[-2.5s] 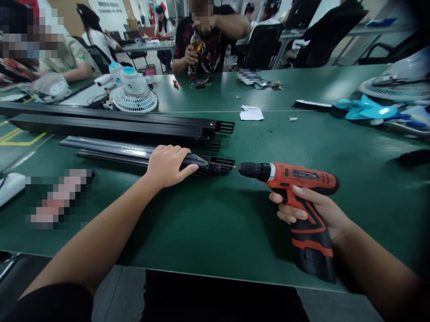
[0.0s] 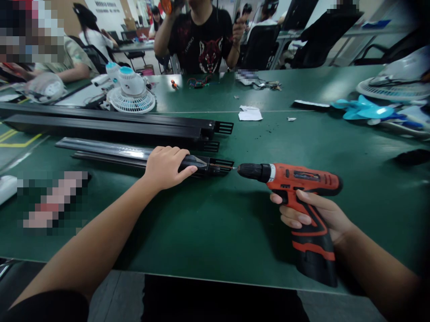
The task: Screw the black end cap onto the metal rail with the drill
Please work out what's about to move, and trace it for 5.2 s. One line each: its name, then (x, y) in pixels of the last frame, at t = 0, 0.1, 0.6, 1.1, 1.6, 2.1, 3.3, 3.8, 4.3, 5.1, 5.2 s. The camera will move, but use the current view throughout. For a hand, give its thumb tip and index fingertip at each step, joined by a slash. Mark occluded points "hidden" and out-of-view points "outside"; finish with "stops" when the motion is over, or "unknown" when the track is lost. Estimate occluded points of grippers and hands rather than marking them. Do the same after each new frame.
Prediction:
right hand: (294, 193)/(278, 200) (294, 191)/(278, 201) (292, 190)/(279, 201) (292, 188)/(280, 202) (293, 186)/(281, 201) (290, 187)/(265, 198) (292, 189)/(262, 196) (295, 191)/(276, 201) (296, 191)/(281, 201) stops

